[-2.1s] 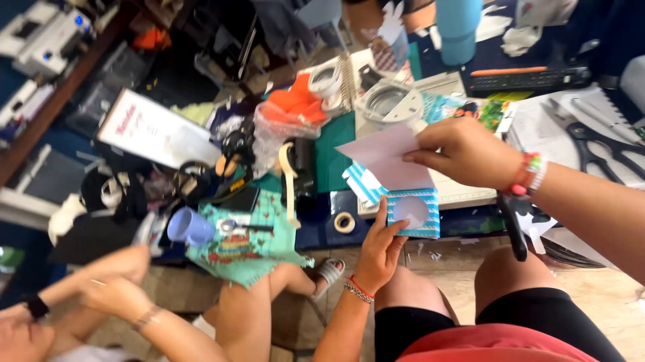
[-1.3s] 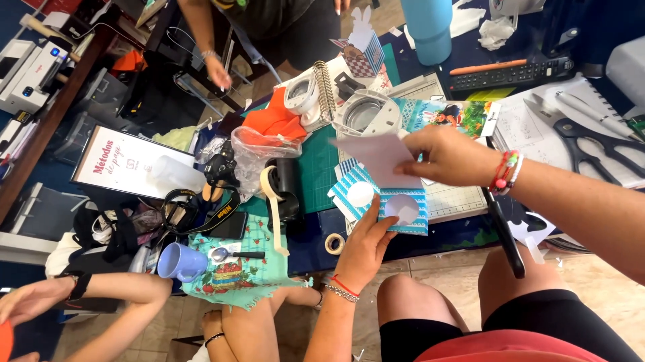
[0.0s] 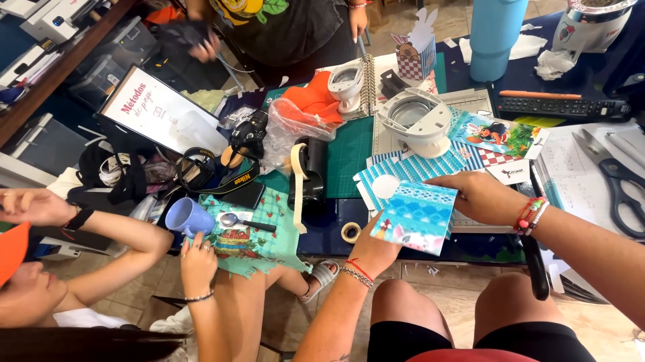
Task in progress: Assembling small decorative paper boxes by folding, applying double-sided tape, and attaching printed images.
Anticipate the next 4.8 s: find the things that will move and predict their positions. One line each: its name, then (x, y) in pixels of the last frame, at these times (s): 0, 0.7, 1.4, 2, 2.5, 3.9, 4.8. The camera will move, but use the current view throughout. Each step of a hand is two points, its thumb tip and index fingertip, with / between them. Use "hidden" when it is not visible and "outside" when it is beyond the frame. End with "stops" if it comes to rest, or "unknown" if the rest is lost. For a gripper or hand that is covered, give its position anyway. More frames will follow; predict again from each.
folded Moana printed card with blue patterned back: (415, 216) (415, 205) (419, 204) (422, 200) stops
small blue striped box with round hole: (415, 231) (424, 229) (433, 227) stops
left hand: (415, 232)/(406, 222) (419, 232)/(407, 220) (405, 231)/(390, 182) (407, 223)/(392, 190) (406, 225)/(397, 196) stops
right hand: (455, 197)/(428, 180) (439, 208)/(429, 186) (444, 204)/(442, 195) (446, 202)/(445, 196) (445, 202)/(441, 195) (445, 202)/(442, 191) (448, 202)/(447, 200)

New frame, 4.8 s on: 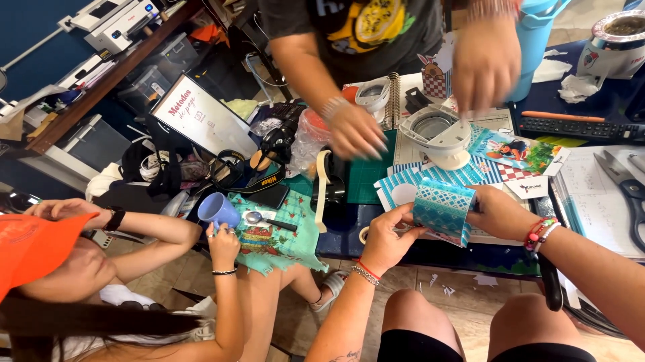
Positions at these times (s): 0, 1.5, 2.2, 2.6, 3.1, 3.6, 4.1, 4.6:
folded Moana printed card with blue patterned back: (441, 209) (454, 177) (477, 159) (468, 163) (461, 166) (443, 227) (449, 173) (449, 173)
small blue striped box with round hole: (451, 235) (446, 221) (446, 221) (446, 220) stops
left hand: (424, 229)/(419, 206) (435, 236)/(433, 229) (436, 238)/(433, 227) (435, 236)/(432, 226) (435, 236)/(433, 227) (424, 240)/(420, 235) (427, 238)/(432, 221) (430, 246)/(430, 222)
right hand: (466, 214)/(465, 212) (454, 223)/(469, 213) (461, 204)/(457, 185) (471, 212)/(472, 191) (478, 201)/(475, 185) (479, 214)/(481, 211) (491, 247)/(482, 234) (468, 257)/(466, 227)

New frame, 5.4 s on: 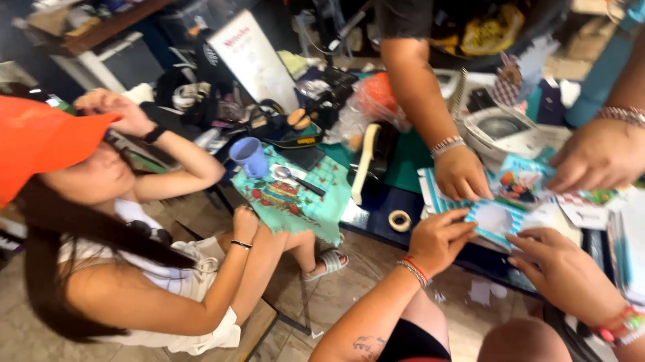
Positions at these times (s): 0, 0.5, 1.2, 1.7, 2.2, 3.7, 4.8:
folded Moana printed card with blue patterned back: (522, 183) (522, 183) (521, 186) (534, 179) (508, 199) outside outside
left hand: (473, 232)/(476, 223) (477, 232)/(482, 223) (479, 232)/(482, 225) (467, 202)/(475, 189) (504, 161)/(497, 158) outside outside
right hand: (512, 263)/(507, 237) (514, 264)/(505, 244) (519, 218)/(521, 207) (536, 206)/(535, 204) (543, 259)/(526, 246) outside outside

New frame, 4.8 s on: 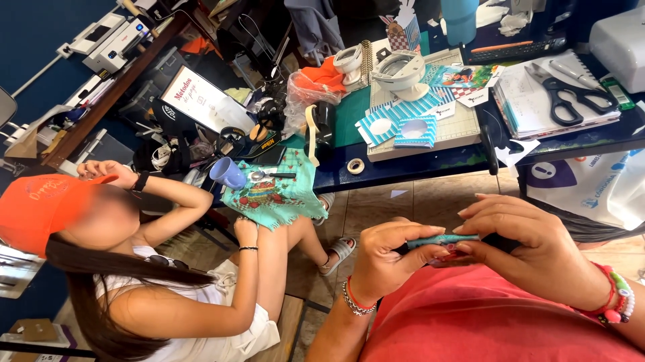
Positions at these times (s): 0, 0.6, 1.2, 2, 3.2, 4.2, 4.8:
folded Moana printed card with blue patterned back: (443, 243) (451, 241) (444, 227) (391, 231) (407, 248) (474, 291) (483, 336)
left hand: (445, 254)/(440, 233) (446, 247)/(445, 241) (423, 228)/(432, 211) (398, 238)/(394, 234) (397, 243)/(400, 238) (417, 253)/(429, 246) (439, 295)/(457, 268)
right hand: (459, 248)/(459, 237) (458, 251)/(463, 245) (468, 225)/(463, 220) (462, 204)/(439, 182) (478, 281)/(459, 238) (506, 281)/(491, 258) (524, 324)/(493, 305)

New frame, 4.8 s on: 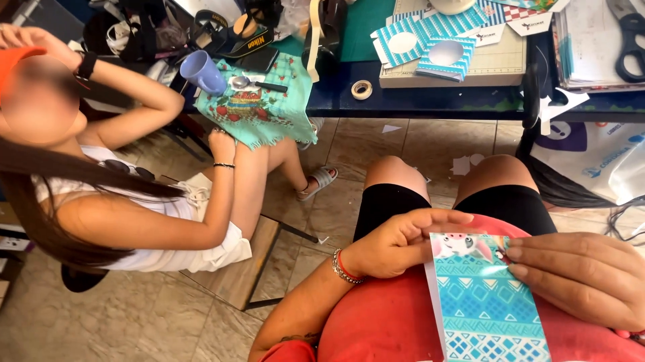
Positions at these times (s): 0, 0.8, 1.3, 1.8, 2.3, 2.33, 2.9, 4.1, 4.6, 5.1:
folded Moana printed card with blue patterned back: (486, 297) (482, 297) (485, 299) (481, 295) (489, 265) (487, 250) (424, 146) (448, 147) (447, 154) (441, 140)
left hand: (443, 246)/(468, 218) (441, 250)/(469, 227) (425, 263)/(471, 225) (428, 260)/(473, 227) (434, 238)/(465, 219) (435, 231)/(465, 213) (417, 170)/(440, 157) (428, 180)/(450, 167) (427, 183)/(449, 172) (407, 162)/(432, 149)
right hand: (541, 294)/(512, 268) (538, 293)/(503, 260) (524, 278)/(499, 260) (514, 277)/(498, 263) (517, 247)/(495, 225) (510, 240)/(494, 216) (496, 180)/(491, 165) (482, 170)/(481, 162) (475, 176)/(482, 164) (457, 154)/(452, 144)

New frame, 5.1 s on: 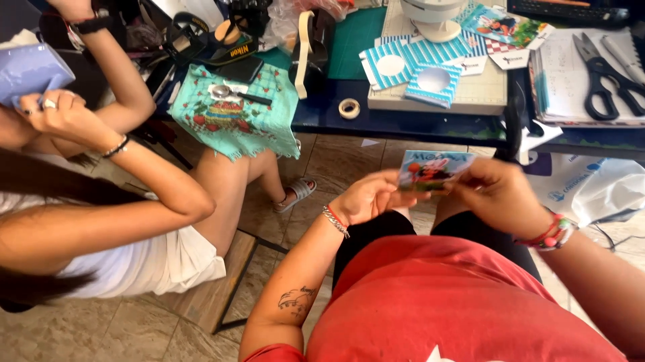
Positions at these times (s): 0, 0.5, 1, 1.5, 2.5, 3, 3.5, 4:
folded Moana printed card with blue patterned back: (433, 171) (519, 54) (460, 86) (483, 98) (460, 77) (454, 74) (456, 71) (464, 81)
small blue striped box with round hole: (433, 84) (433, 78) (439, 64) (459, 67) (451, 85) (458, 82) (458, 89) (459, 95)
left hand: (398, 190)/(423, 178) (419, 99)/(426, 94) (437, 88)/(436, 90) (458, 87)/(459, 77) (451, 104)/(442, 98) (443, 102)/(439, 90) (440, 94)/(436, 89) (432, 102)/(434, 95)
right hand: (450, 186)/(445, 176) (516, 81)/(518, 75) (471, 100)/(466, 96) (488, 97)/(480, 92) (472, 88)/(478, 77) (470, 88)/(474, 79) (475, 90)/(475, 84) (480, 103)/(483, 103)

